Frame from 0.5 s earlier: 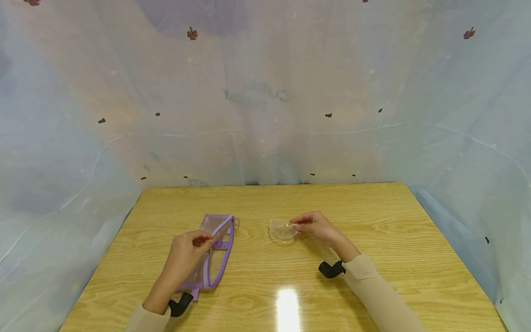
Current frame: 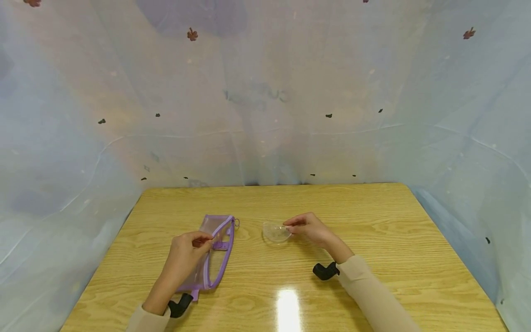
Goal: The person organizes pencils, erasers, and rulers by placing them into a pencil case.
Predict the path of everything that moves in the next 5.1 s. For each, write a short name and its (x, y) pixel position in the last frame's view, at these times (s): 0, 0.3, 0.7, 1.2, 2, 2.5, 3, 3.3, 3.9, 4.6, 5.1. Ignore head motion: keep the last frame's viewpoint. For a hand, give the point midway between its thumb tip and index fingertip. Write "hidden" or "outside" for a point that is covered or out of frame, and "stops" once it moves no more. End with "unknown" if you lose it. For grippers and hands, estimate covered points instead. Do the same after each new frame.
clear plastic protractor: (276, 231) (272, 232) (266, 234) (258, 236) (246, 237) (242, 237) (238, 237) (234, 238) (229, 239) (223, 241) (218, 243)
right hand: (284, 228) (280, 228) (274, 228) (265, 229) (253, 231) (248, 231) (244, 231) (241, 232) (237, 234) (231, 238) (224, 241)

